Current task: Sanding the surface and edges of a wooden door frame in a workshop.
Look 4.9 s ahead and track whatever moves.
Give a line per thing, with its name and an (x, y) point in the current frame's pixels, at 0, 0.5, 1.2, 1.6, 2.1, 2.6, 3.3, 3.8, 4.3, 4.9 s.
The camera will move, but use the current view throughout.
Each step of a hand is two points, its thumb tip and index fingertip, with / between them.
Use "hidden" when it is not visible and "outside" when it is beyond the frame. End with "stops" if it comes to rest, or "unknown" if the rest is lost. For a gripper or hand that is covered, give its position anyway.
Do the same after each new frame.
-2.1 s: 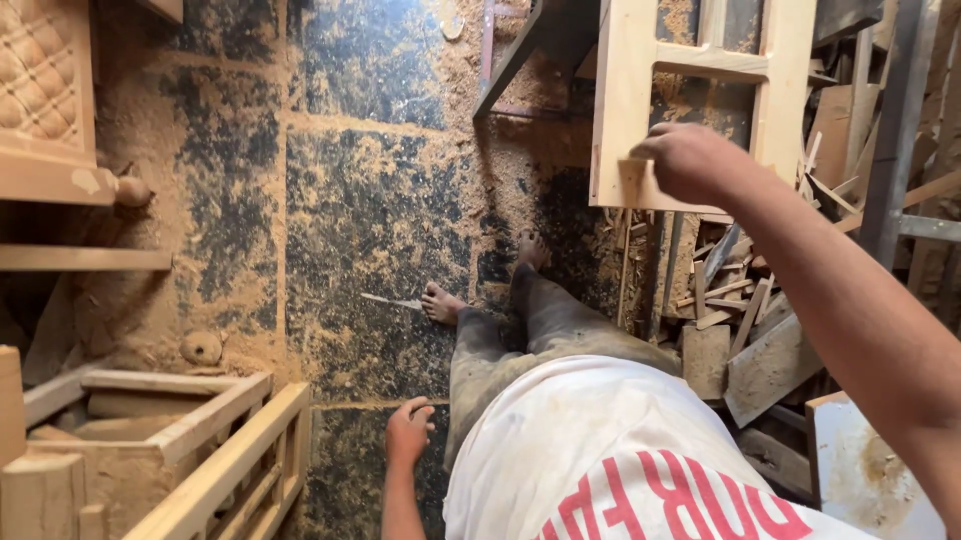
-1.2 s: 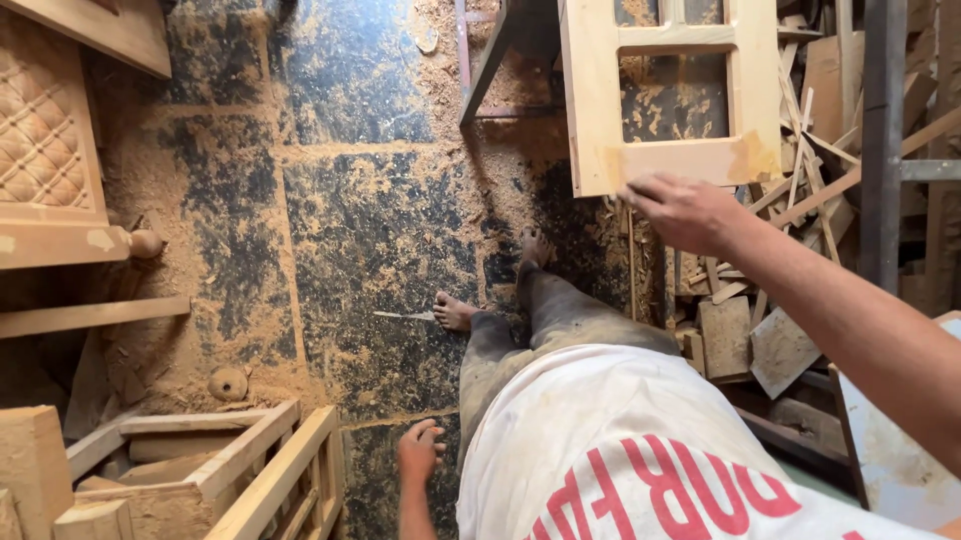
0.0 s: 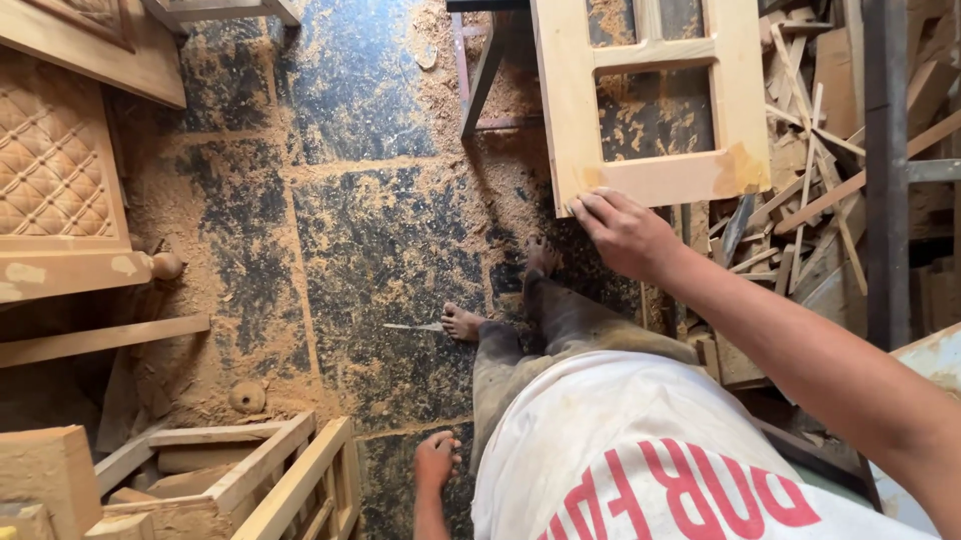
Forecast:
small metal putty scraper: (577, 206) (562, 211) hidden hidden (672, 195) (595, 230) (769, 75) (767, 54) (745, 45) (774, 49)
left hand: (448, 439)/(450, 432) (436, 439)/(440, 430) (385, 404)/(384, 392) (302, 360)/(295, 353) (166, 144)/(176, 145) (484, 119)/(503, 105) (673, 106)/(705, 69) (655, 111)/(677, 85) stops
right hand: (603, 223)/(577, 198) (579, 223)/(571, 221) (658, 256)/(655, 250) (698, 229)/(709, 203) (670, 214)/(677, 201) (581, 259)/(606, 223) (742, 116)/(789, 72) (760, 78)/(768, 51) (741, 62)/(748, 48) (771, 64)/(782, 53)

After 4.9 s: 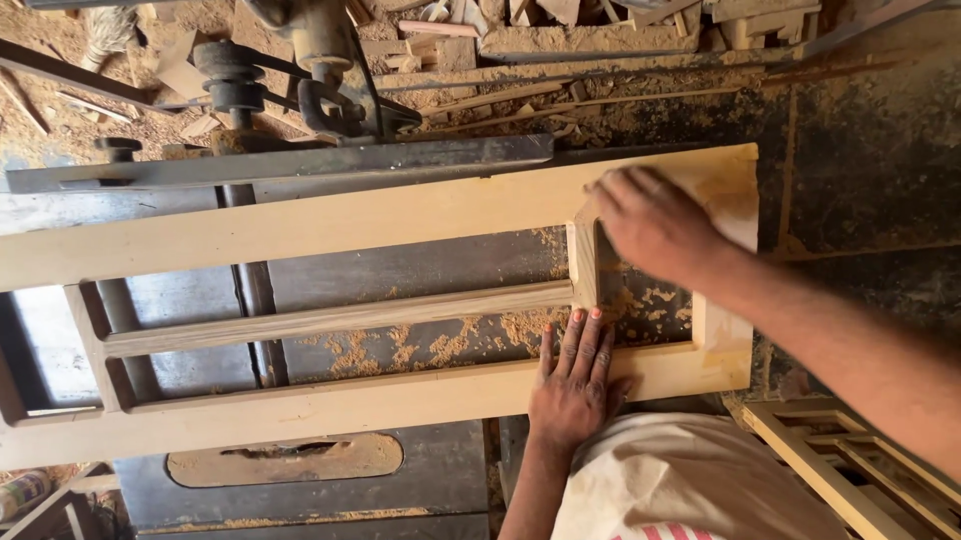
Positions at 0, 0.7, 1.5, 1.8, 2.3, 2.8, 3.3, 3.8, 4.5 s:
small metal putty scraper: (593, 193) (592, 207) (564, 223) (659, 252) (786, 272) (578, 338) (567, 353) (495, 335) (490, 353)
left hand: (630, 379)/(605, 325) (626, 379)/(602, 325) (623, 376)/(601, 322) (599, 342)/(588, 296) (585, 319)/(559, 278) (583, 362)/(582, 333) (525, 365)/(564, 341) (498, 351)/(509, 336) (493, 354)/(501, 345)
right hand: (611, 204)/(600, 182) (617, 225)/(601, 201) (572, 238)/(567, 218) (684, 276)/(654, 247) (810, 301)/(782, 296) (609, 370)/(597, 345) (607, 364)/(579, 345) (604, 311)/(584, 287) (590, 268)/(573, 221)

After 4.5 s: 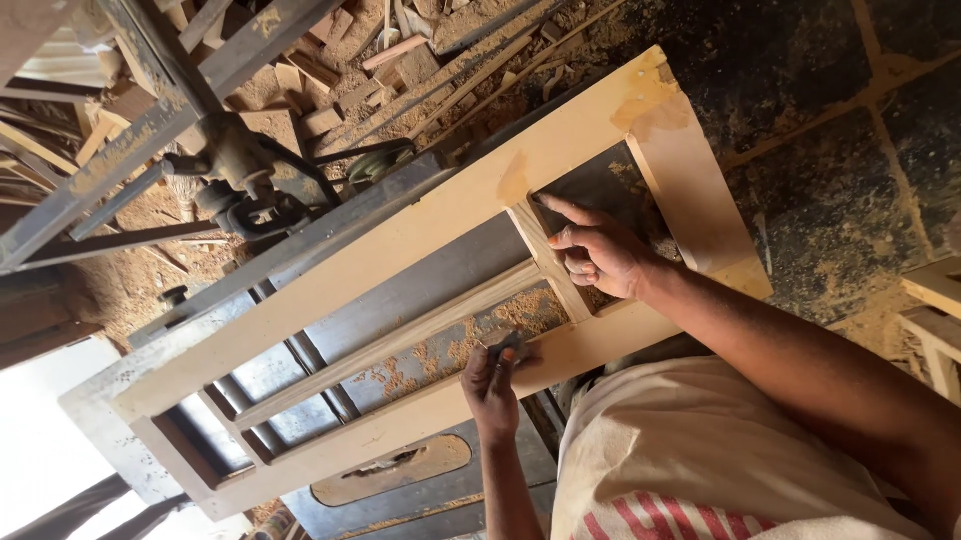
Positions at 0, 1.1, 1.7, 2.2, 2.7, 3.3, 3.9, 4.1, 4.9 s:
small metal putty scraper: (505, 348) (502, 351) (501, 350) (502, 357) (499, 402) (396, 434) (347, 402) stops
left hand: (507, 349)/(513, 337) (505, 352)/(511, 344) (506, 352)/(509, 352) (499, 368)/(493, 344) (484, 420)/(486, 400) (400, 447)/(390, 422) (357, 412)/(361, 412) stops
right hand: (558, 244)/(540, 200) (561, 247)/(535, 204) (538, 242)/(523, 222) (576, 364)/(543, 340) (554, 405)/(539, 388) (474, 389)/(453, 322) (433, 247)/(478, 185) (432, 232)/(475, 181) (422, 230)/(472, 178)

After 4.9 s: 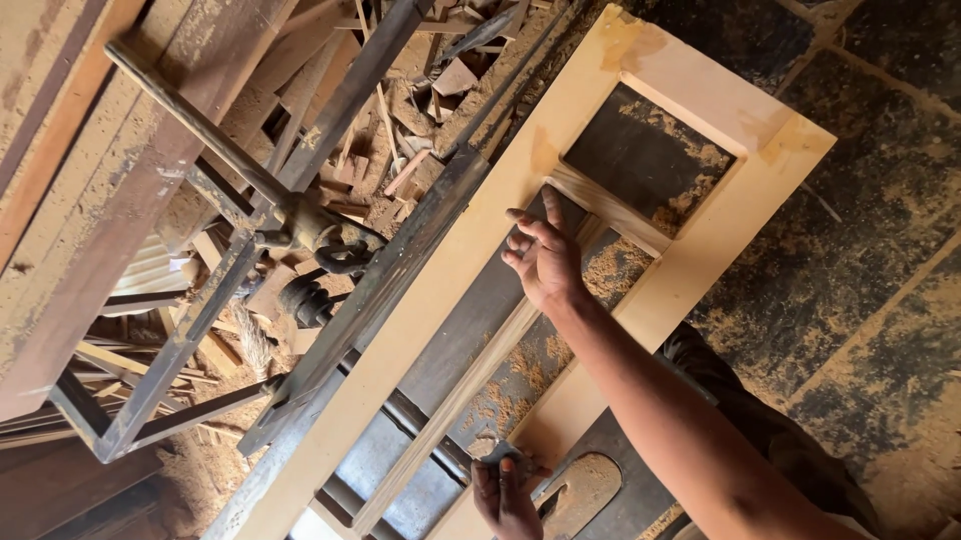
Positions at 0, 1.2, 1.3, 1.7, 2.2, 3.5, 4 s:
small metal putty scraper: (493, 453) (599, 486) (599, 522) (605, 488) (496, 401) (515, 397) (522, 390)
left hand: (505, 458)/(509, 455) (589, 520)/(581, 484) outside/(579, 523) (574, 513)/(593, 491) (509, 415)/(508, 409) (526, 406)/(529, 395) (534, 404)/(539, 393)
right hand: (523, 222)/(547, 185) (657, 521)/(613, 474) (665, 533)/(620, 485) (667, 517)/(631, 478) (585, 256)/(610, 212) (606, 226)/(612, 188) (670, 178)/(665, 116)

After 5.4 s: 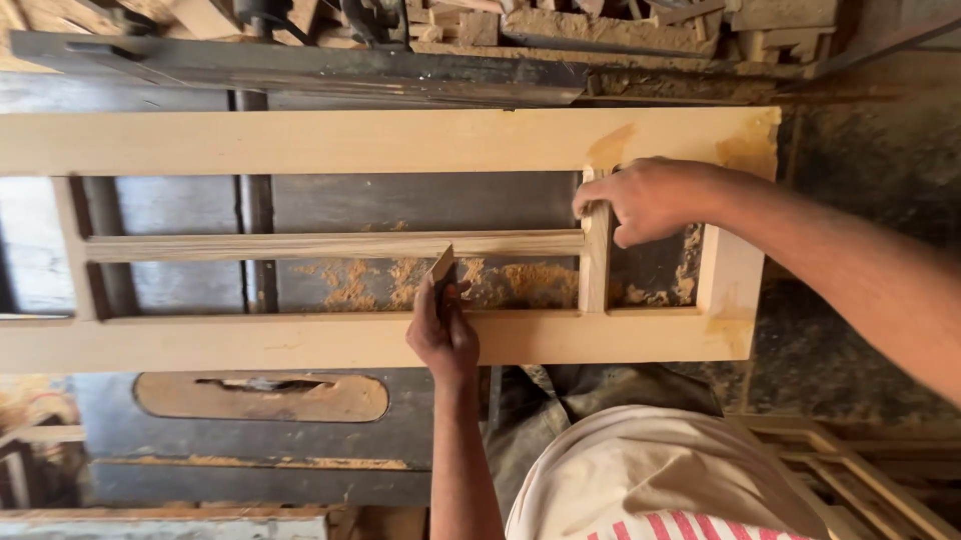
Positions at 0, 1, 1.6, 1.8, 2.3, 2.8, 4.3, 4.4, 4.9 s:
small metal putty scraper: (441, 270) (457, 272) (460, 268) (463, 269) (456, 270) (454, 266) (561, 284) (564, 284) (477, 269)
left hand: (443, 295)/(429, 270) (453, 298)/(440, 268) (459, 290)/(446, 264) (463, 292)/(449, 267) (455, 301)/(444, 271) (451, 299)/(438, 270) (536, 304)/(557, 274) (537, 307)/(561, 272) (477, 292)/(476, 267)
right hand: (634, 237)/(588, 211) (619, 238)/(591, 221) (650, 259)/(596, 227) (664, 269)/(604, 227) (655, 258)/(602, 227) (645, 244)/(601, 216) (621, 314)/(584, 275) (625, 314)/(584, 281) (644, 257)/(622, 222)

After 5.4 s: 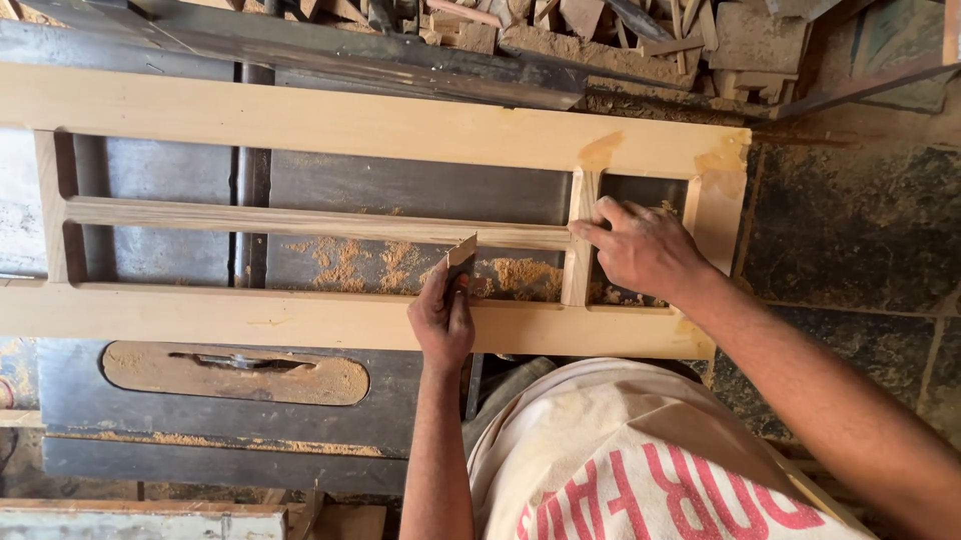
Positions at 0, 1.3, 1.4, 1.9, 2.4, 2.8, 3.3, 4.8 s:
small metal putty scraper: (459, 258) (456, 253) (453, 249) (451, 288) (469, 370) (537, 248) (538, 225) (565, 217)
left hand: (456, 283)/(452, 256) (453, 276)/(450, 244) (451, 273)/(447, 242) (449, 311)/(462, 298) (474, 356)/(495, 385) (390, 301)/(404, 282) (336, 270)/(345, 256) (349, 270)/(352, 246)
right hand: (609, 241)/(581, 227) (600, 278)/(574, 231) (586, 270)/(571, 229) (597, 287)/(601, 278) (435, 418)/(469, 338) (552, 279)/(545, 245) (545, 255)/(538, 227) (559, 239)/(569, 202)

